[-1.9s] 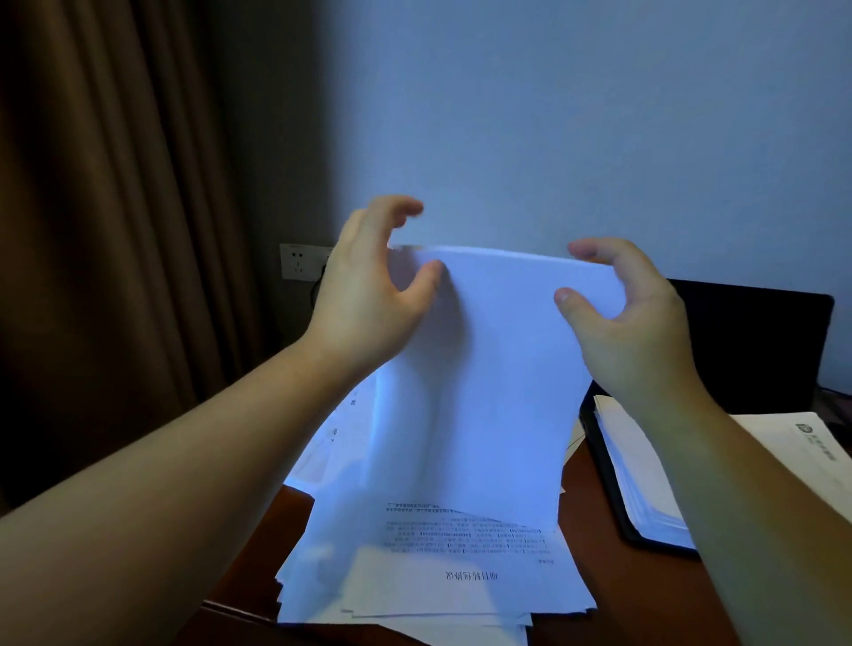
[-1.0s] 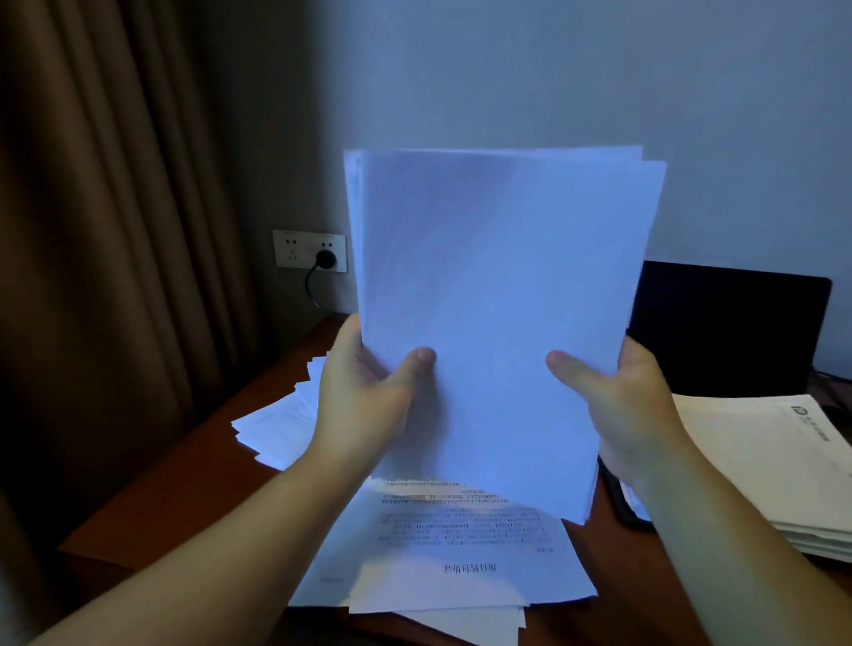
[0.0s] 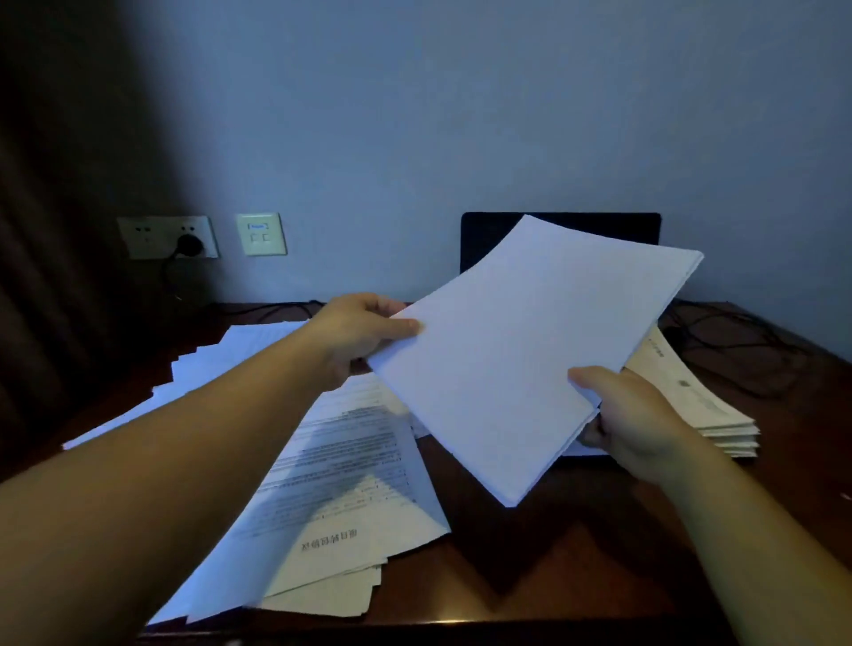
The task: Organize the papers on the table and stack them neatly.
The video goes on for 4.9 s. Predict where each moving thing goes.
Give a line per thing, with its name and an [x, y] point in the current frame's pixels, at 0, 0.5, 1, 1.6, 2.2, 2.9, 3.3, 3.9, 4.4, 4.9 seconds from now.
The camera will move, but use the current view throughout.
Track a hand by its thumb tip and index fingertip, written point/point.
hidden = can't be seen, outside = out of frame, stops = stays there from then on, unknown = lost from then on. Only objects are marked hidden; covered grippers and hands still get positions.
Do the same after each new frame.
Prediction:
blank white paper stack: [532, 346] [614, 346] [593, 362] [593, 375] [568, 375] stops
printed text document stack: [333, 486] [333, 486] [333, 486] [333, 486] [333, 486] [296, 462] [292, 465] [310, 419] [337, 385] [346, 380]
left hand: [421, 329]/[412, 323] [501, 368]/[516, 368] [501, 401]/[506, 400] [501, 405]/[504, 416] [306, 430]/[303, 388] [184, 421]/[168, 396] [199, 471]/[224, 451] [225, 414]/[219, 387] [218, 437]/[222, 367] [214, 424]/[210, 369]
right hand: [568, 378]/[574, 393] [617, 385]/[606, 387] [604, 395]/[595, 398] [568, 406]/[547, 449] [388, 403]/[386, 417] [364, 432]/[371, 363] [350, 443]/[363, 349] [386, 393]/[385, 380] [424, 355]/[415, 344] [459, 349]/[454, 330]

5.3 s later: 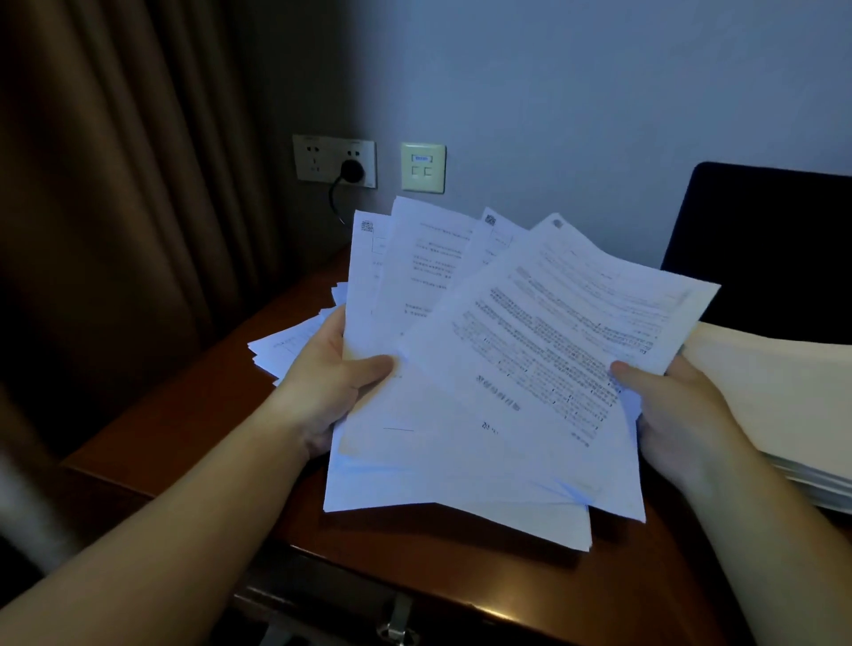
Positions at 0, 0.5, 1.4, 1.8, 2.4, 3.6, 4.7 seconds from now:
printed text document stack: [513, 366] [524, 353] [521, 358] [507, 361] [496, 369] [535, 350] [545, 360]
left hand: [399, 360]/[388, 298] [398, 352]/[390, 303] [386, 340]/[386, 293] [377, 340]/[376, 295] [395, 349]/[384, 292] [384, 338]/[380, 295] [393, 351]/[367, 305]
right hand: [608, 364]/[608, 327] [634, 342]/[634, 335] [620, 370]/[626, 329] [606, 368]/[601, 337] [608, 360]/[603, 320] [606, 368]/[604, 331] [623, 366]/[633, 325]

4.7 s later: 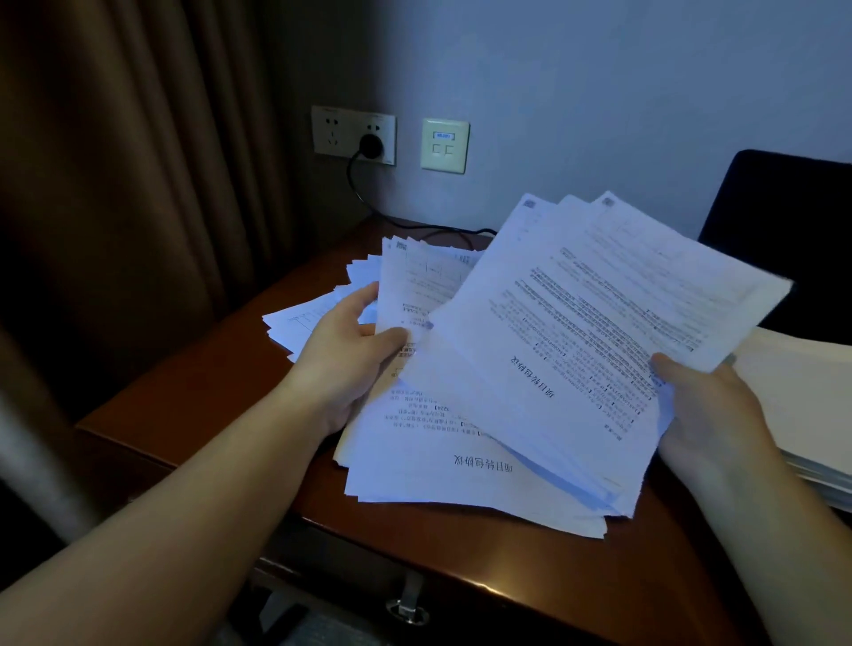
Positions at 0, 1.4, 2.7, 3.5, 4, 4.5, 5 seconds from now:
printed text document stack: [572, 346] [548, 358] [546, 348] [542, 361] [551, 352] [571, 325] [559, 346]
left hand: [411, 331]/[385, 283] [412, 335]/[431, 310] [414, 337]/[420, 313] [416, 353]/[424, 311] [400, 319]/[415, 294] [404, 331]/[414, 308] [403, 331]/[414, 304]
right hand: [646, 359]/[658, 317] [614, 363]/[617, 324] [648, 344]/[653, 307] [614, 363]/[607, 322] [624, 363]/[625, 325] [647, 353]/[655, 316] [646, 349]/[646, 309]

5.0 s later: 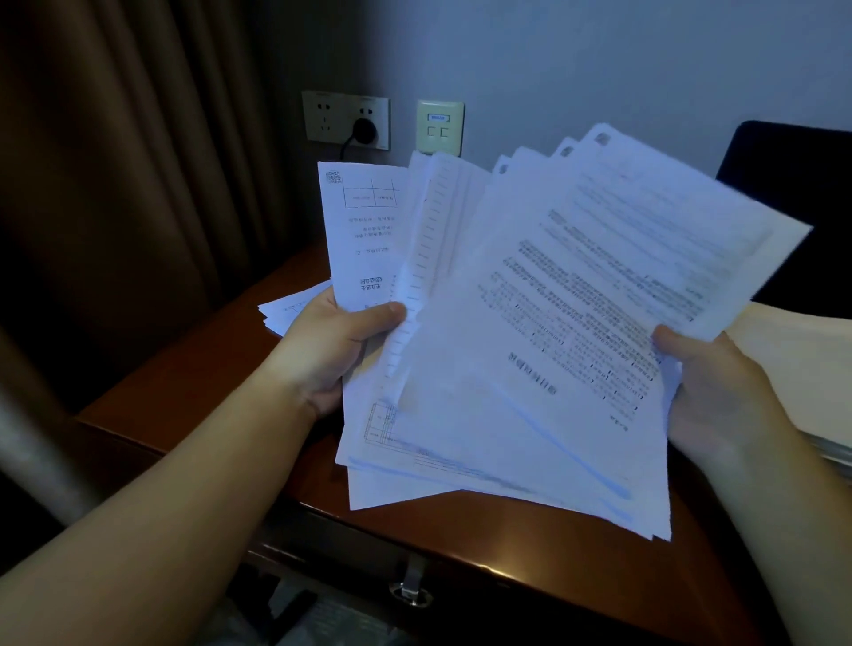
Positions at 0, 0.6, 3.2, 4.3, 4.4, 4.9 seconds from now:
printed text document stack: [559, 326] [544, 342] [646, 347] [602, 111] [623, 83] [598, 214]
left hand: [401, 315]/[411, 288] [394, 307]/[405, 277] [504, 262]/[551, 231] [428, 150]/[437, 113] [441, 122]/[439, 88] [459, 224]/[447, 179]
right hand: [648, 327]/[648, 287] [637, 337]/[639, 297] [456, 300]/[452, 230] [668, 193]/[673, 147] [675, 191]/[687, 146] [621, 276]/[632, 226]

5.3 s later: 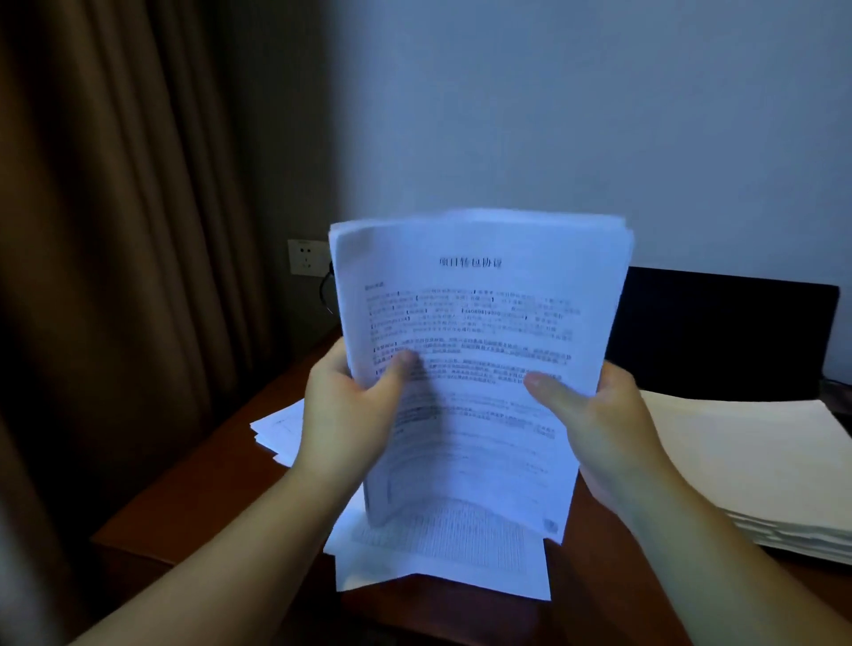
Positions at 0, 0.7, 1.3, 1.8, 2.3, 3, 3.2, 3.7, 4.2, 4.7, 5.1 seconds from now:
printed text document stack: [473, 366] [488, 365] [576, 366] [721, 393] [744, 429] [734, 456] stops
sheets with printed table: [446, 543] [446, 543] [446, 543] [446, 543] [446, 543] [446, 543] [446, 543] [446, 543] [436, 478] [449, 480] [441, 425]
left hand: [408, 354]/[403, 338] [439, 421]/[419, 391] [480, 415]/[487, 393] [606, 412]/[619, 410] [650, 431]/[670, 432] [641, 447]/[643, 459] [597, 432]/[584, 407] [411, 422]/[400, 396] [326, 419]/[325, 413] [367, 461]/[395, 432] [357, 401]/[369, 390]
right hand: [526, 378]/[523, 355] [535, 430]/[526, 411] [606, 432]/[596, 440] [725, 457]/[699, 455] [744, 473]/[729, 467] [714, 468]/[683, 512] [668, 457]/[630, 472] [515, 454]/[524, 430] [488, 448]/[499, 432] [492, 444]/[497, 424] [501, 411]/[506, 401]

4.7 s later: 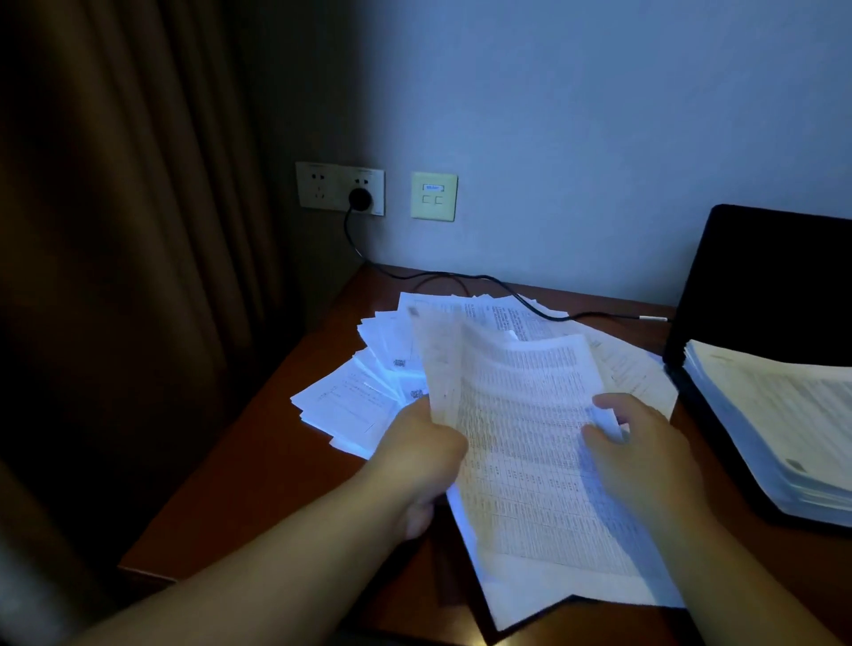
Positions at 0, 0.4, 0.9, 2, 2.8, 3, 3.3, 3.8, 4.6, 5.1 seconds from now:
sheets with printed table: [532, 459] [524, 397] [535, 392] [559, 393] [566, 390] [624, 353] [529, 368] [508, 381] [529, 347] [490, 348]
left hand: [452, 448]/[485, 413] [436, 376]/[447, 361] [411, 375]/[429, 359] [430, 397]/[444, 371] [439, 373]/[474, 370] [483, 405]/[492, 371] [473, 420]/[478, 391] [426, 404]/[454, 370] [506, 441]/[491, 375] [470, 426]/[473, 396]
right hand: [589, 422]/[590, 397] [604, 386]/[610, 374] [627, 389]/[623, 369] [670, 400]/[659, 388] [638, 401]/[632, 376] [665, 399]/[681, 367] [604, 390]/[609, 364] [627, 403]/[627, 367] [617, 382]/[654, 362] [592, 392]/[631, 357]

